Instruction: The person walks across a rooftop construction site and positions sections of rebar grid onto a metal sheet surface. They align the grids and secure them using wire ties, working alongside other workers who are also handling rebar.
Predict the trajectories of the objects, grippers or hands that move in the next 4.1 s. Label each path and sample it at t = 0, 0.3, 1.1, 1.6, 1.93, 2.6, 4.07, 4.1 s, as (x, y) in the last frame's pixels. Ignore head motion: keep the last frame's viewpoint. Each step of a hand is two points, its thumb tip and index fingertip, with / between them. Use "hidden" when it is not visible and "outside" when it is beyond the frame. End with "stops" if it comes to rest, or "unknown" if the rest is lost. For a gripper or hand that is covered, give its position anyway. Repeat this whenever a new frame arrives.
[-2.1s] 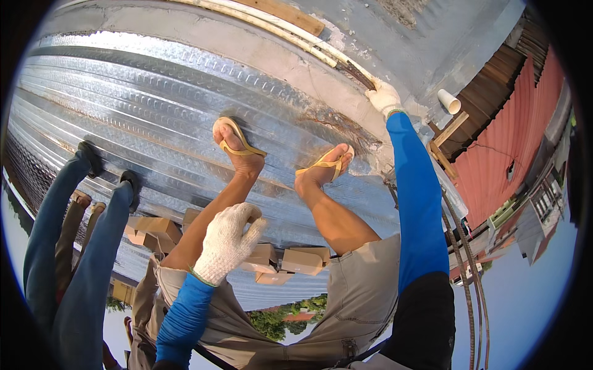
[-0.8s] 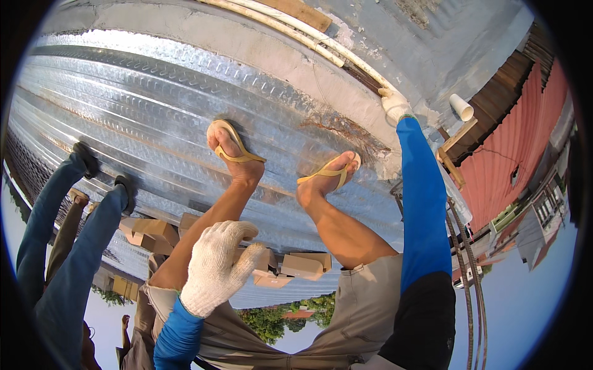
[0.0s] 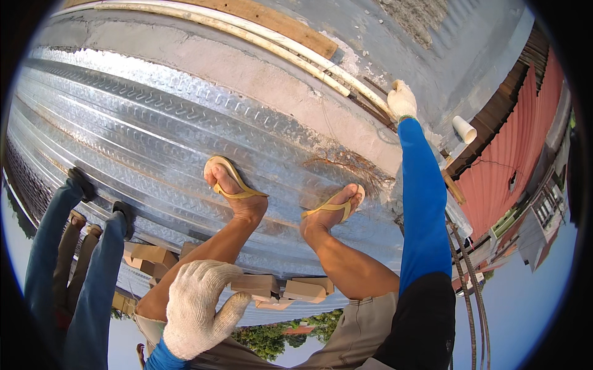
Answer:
left hand: (250, 297)/(236, 274) (256, 301)/(244, 280) (254, 301)/(243, 281) (279, 297)/(272, 290) (180, 358)/(188, 335) (286, 369)/(295, 357) outside/(198, 367) outside/(188, 366)
right hand: (395, 89)/(394, 83) (386, 91)/(391, 94) (384, 89)/(388, 97) (358, 181)/(364, 182) (336, 293)/(343, 276) outside unknown

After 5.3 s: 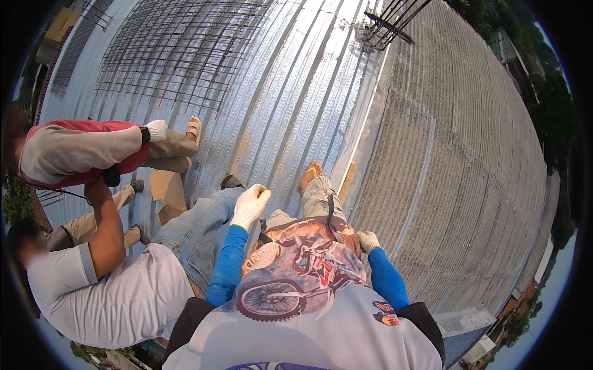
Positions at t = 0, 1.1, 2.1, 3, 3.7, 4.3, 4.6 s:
left hand: (268, 194)/(265, 194) outside/(267, 4) outside outside outside outside outside
right hand: (357, 232)/(357, 239) (358, 67)/(360, 78) outside outside outside outside outside

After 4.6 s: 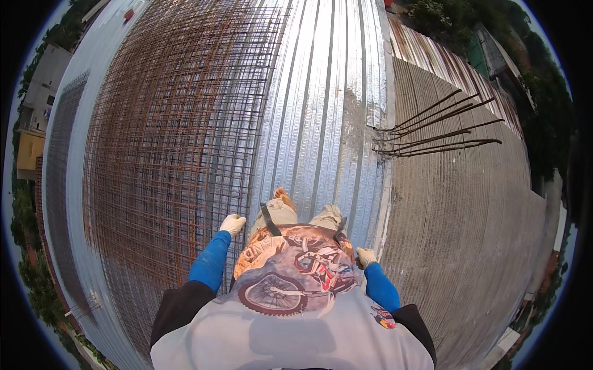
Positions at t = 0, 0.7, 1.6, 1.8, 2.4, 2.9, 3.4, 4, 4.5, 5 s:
left hand: (243, 218)/(242, 223) (268, 118)/(266, 126) (282, 1)/(282, 6) (290, 8)/(291, 11) outside outside outside outside outside outside
right hand: (357, 248)/(356, 253) (375, 94)/(376, 100) (373, 59)/(373, 65) (373, 32)/(373, 37) outside outside outside outside outside outside

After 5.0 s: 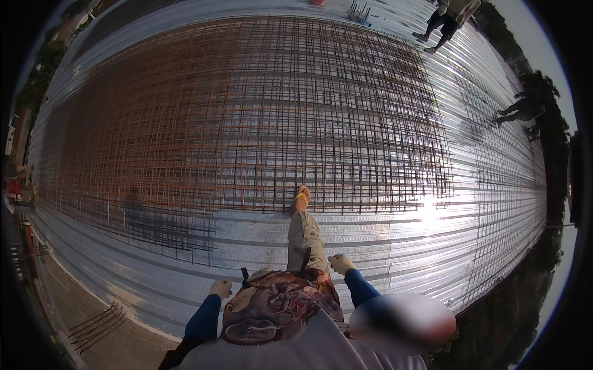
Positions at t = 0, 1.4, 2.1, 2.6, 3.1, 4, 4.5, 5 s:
left hand: (230, 283)/(230, 288) (241, 173)/(241, 179) (224, 180)/(222, 185) (238, 149)/(239, 155) (214, 211)/(217, 217) (232, 336)/(234, 340) (233, 328)/(235, 330) (198, 314)/(202, 315)
right hand: (328, 257)/(331, 263) (353, 156)/(354, 165) (335, 208)/(335, 218) (336, 209)/(332, 220) (343, 198)/(343, 206) (327, 235)/(330, 240) (331, 258)/(338, 259) (192, 232)/(202, 227)

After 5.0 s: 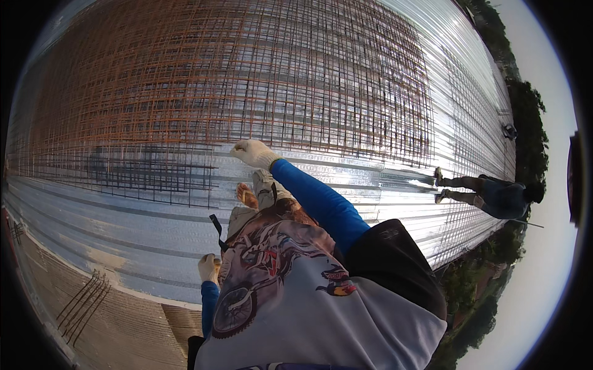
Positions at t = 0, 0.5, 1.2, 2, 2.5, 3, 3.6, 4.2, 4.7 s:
left hand: (213, 253)/(216, 254) (213, 260)/(217, 261) (134, 241)/(141, 243) (71, 215)/(82, 221) (83, 212)/(90, 223) (73, 210)/(77, 219) (64, 203)/(69, 210) (55, 214)/(60, 219) (51, 214)/(55, 218)
right hand: (231, 153)/(236, 150) (298, 195)/(307, 202) (182, 131)/(195, 134) (101, 134)/(114, 135) (102, 128)/(114, 130) (132, 161)/(144, 167) (123, 160)/(135, 170) (73, 121)/(83, 127) (66, 131)/(72, 131)

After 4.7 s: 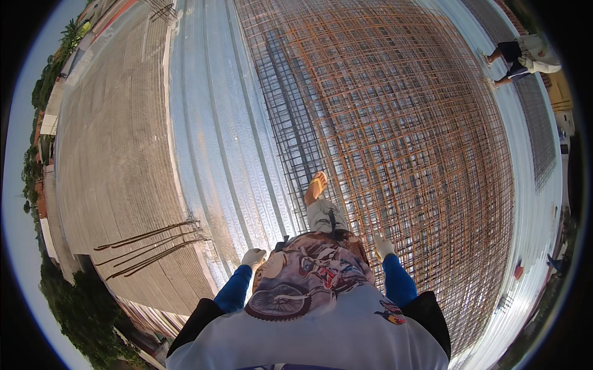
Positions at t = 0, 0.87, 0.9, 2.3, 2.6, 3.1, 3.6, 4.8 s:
rusty rebar grid sheet: (426, 162) (426, 162) (426, 162) (426, 162) (339, 43) (356, 31) (389, 25) (391, 46)
left hand: (263, 250)/(262, 254) (213, 120)/(215, 127) (209, 112)/(210, 118) (258, 36)/(255, 40) (257, 32)/(255, 37) (260, 15)/(261, 15) (282, 3)/(282, 3) (279, 10)/(280, 10)
right hand: (373, 236)/(374, 247) (334, 117)/(338, 131) (331, 116)/(335, 131) (272, 51)/(283, 55) (276, 49)/(279, 57) (271, 26)/(273, 34) (273, 8)/(277, 14) (279, 41)/(283, 48)

